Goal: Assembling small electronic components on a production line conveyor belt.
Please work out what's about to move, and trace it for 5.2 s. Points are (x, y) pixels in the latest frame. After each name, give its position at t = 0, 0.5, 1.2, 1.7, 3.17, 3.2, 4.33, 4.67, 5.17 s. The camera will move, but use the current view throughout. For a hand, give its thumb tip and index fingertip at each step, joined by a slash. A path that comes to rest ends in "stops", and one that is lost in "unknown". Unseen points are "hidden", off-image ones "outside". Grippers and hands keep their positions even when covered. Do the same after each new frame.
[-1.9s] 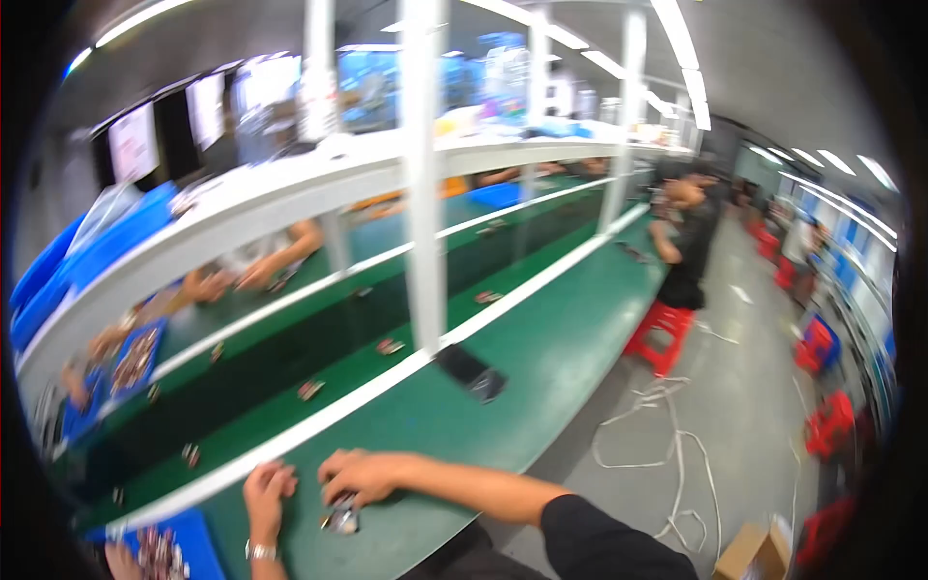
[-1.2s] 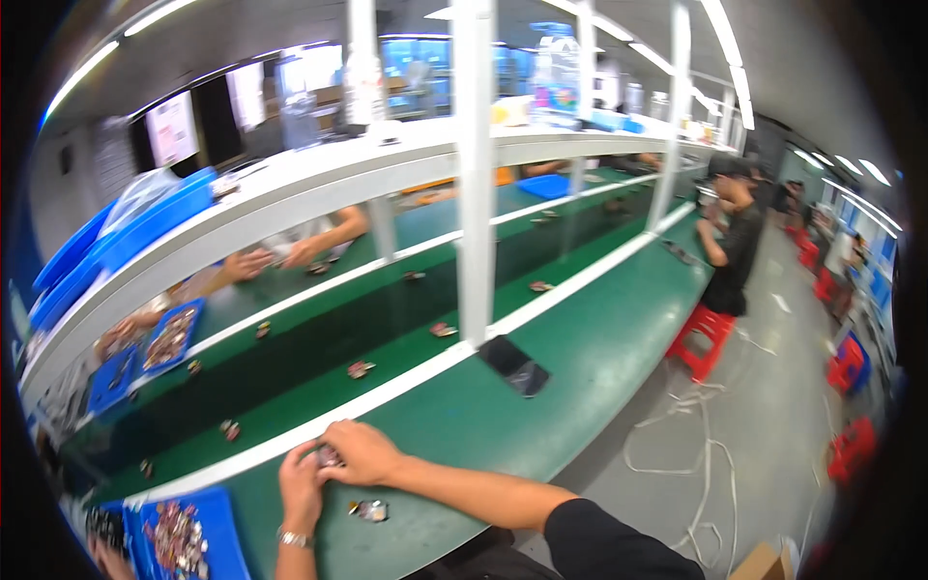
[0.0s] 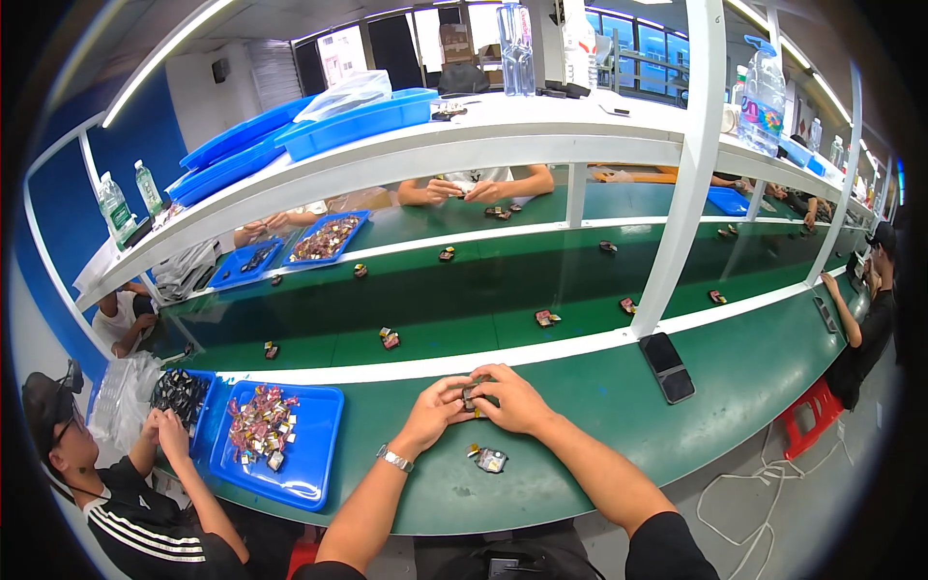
small black electronic module: (471, 397) (518, 397) (542, 391) (475, 385) (476, 392) (476, 393) (471, 395) (498, 332) (587, 322)
small black electronic module: (389, 338) (389, 338) (389, 338) (389, 338) (389, 338) (389, 338) (389, 338) (389, 338) (475, 328)
left hand: (464, 399)/(469, 383) (440, 401)/(441, 395) (451, 399)/(454, 391) (459, 395)/(464, 383) (457, 392)/(463, 381) (457, 393)/(463, 381) (455, 389)/(458, 377) (445, 384)/(444, 367) (453, 386)/(457, 381)
right hand: (478, 403)/(474, 397) (456, 409)/(450, 398) (462, 408)/(460, 399) (470, 405)/(467, 397) (473, 400)/(472, 392) (473, 399)/(472, 392) (464, 399)/(464, 384) (500, 338)/(505, 321) (480, 338)/(499, 311)

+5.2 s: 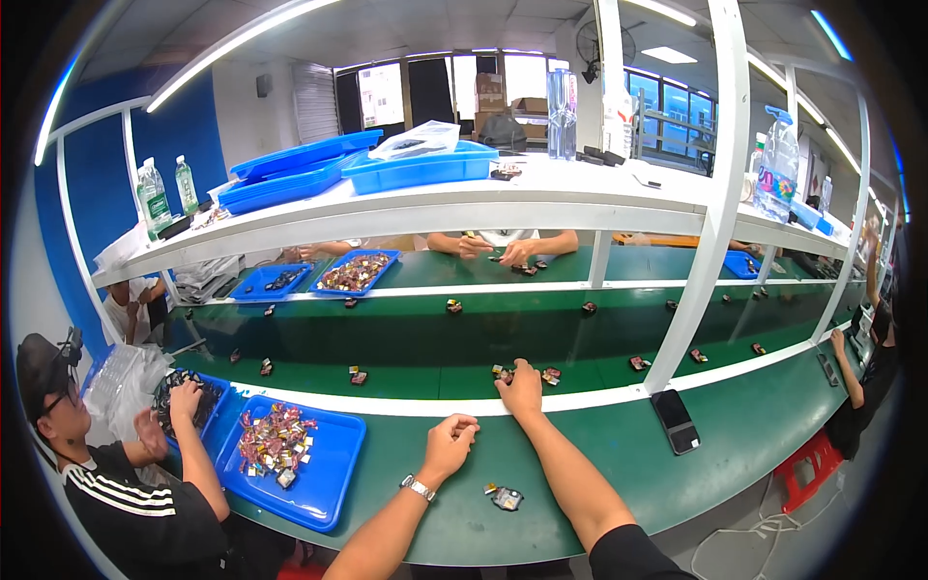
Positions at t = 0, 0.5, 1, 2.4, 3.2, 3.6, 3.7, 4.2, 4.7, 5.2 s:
small black electronic module: (503, 374) (506, 466) (491, 437) (506, 441) (502, 441) (499, 441) (500, 441) (503, 438) (504, 435) (494, 433)
right hand: (494, 387)/(515, 362) (496, 456)/(486, 408) (495, 440)/(481, 430) (488, 446)/(486, 441) (484, 444)/(480, 438) stops

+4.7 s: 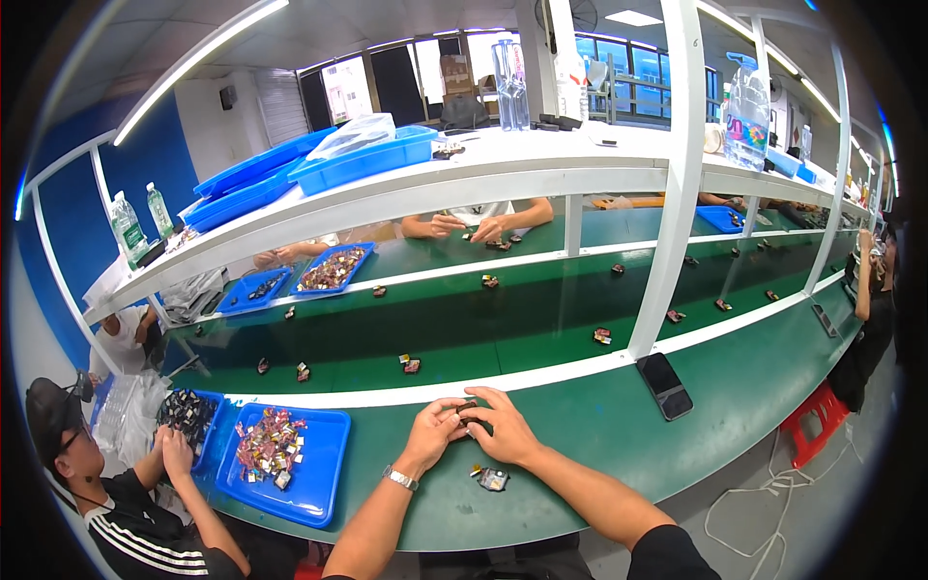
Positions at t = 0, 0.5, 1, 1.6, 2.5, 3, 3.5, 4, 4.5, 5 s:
small black electronic module: (465, 418) (453, 417) (455, 420) (468, 375) (600, 337) stops
small black electronic module: (409, 364) (409, 364) (409, 364) (409, 364) (434, 397) (442, 429) (443, 429) (449, 424) (453, 428) (458, 423)
left hand: (458, 417)/(465, 404) (460, 414)/(465, 403) (462, 416)/(470, 405) (453, 408)/(450, 389) (438, 400)/(442, 399) (452, 409)/(463, 401) (460, 419)/(467, 405) (462, 418)/(469, 406) (466, 425)/(470, 408) (459, 417)/(463, 407)
right hand: (474, 426)/(465, 414) (473, 421)/(471, 413) (473, 419)/(474, 415) (479, 376)/(480, 364) (462, 401)/(463, 371) (472, 428)/(462, 407) (475, 425)/(469, 414) stops

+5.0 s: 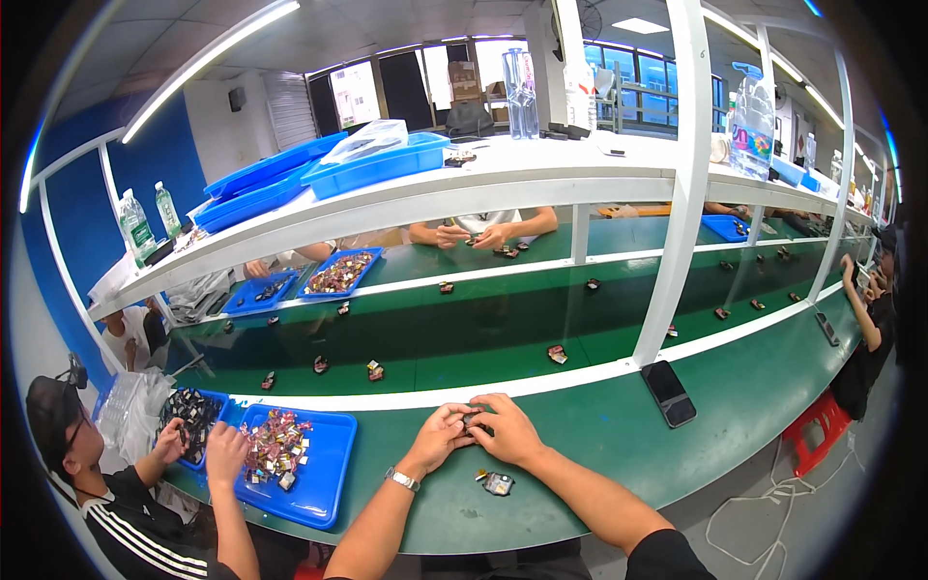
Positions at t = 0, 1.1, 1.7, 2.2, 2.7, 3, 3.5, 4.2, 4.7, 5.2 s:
right hand: (475, 430)/(475, 426) (467, 428)/(463, 420) (466, 427)/(459, 419) (467, 426)/(461, 416) (469, 423)/(468, 415) (470, 422)/(471, 415) (468, 422)/(469, 414) stops

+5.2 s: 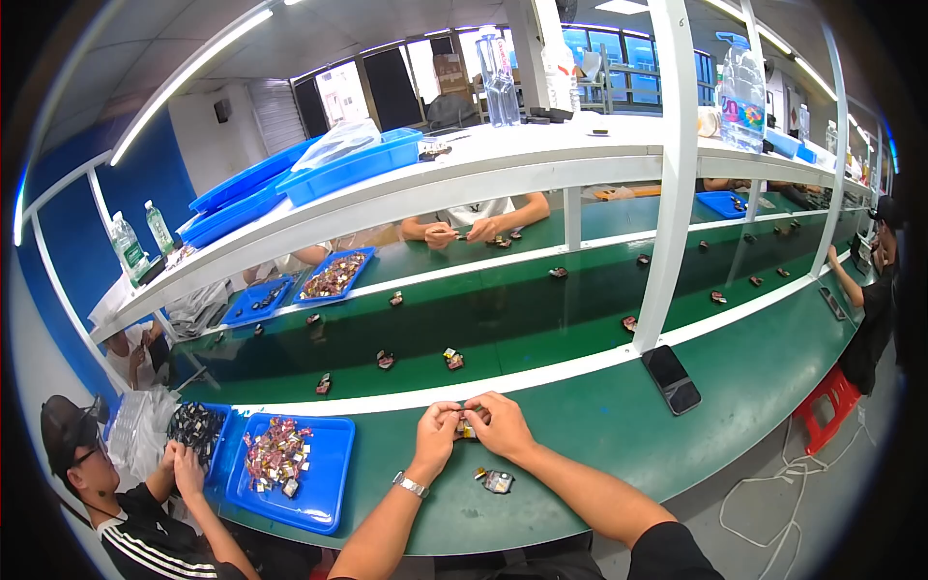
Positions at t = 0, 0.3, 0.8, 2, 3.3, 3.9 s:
small black electronic module: (464, 423) (468, 423) (474, 422) (599, 338) stops
small black electronic module: (452, 358) (452, 358) (452, 358) (463, 398) (460, 418) (460, 421)
right hand: (472, 413)/(470, 404) (470, 414)/(473, 405) (473, 418)/(471, 407) (472, 403)/(473, 369) (480, 423)/(474, 415) (479, 426)/(478, 420)

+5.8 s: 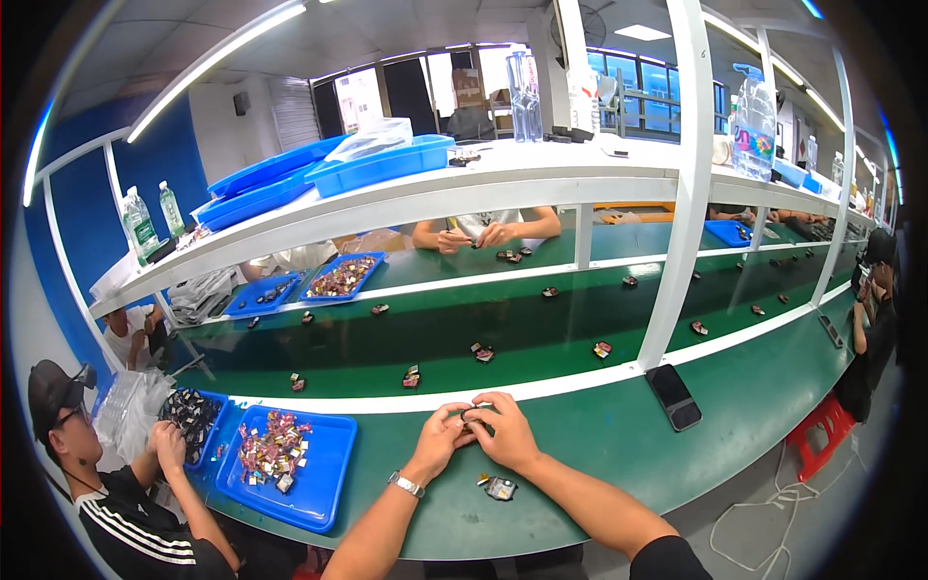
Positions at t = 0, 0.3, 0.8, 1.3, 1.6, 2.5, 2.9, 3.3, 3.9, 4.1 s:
small black electronic module: (467, 425) (456, 421) (456, 421) (463, 422) (467, 416) (555, 354) stops
small black electronic module: (481, 352) (481, 352) (481, 352) (481, 352) (481, 352) (495, 354) (453, 450) (455, 428) stops
right hand: (474, 425)/(469, 417) (473, 424)/(470, 416) (474, 424)/(471, 416) (472, 423)/(472, 416) (467, 430)/(467, 414) (517, 369)/(522, 340) (494, 444)/(476, 415) (491, 431)/(480, 412) (497, 429)/(480, 417) (494, 437)/(480, 427)

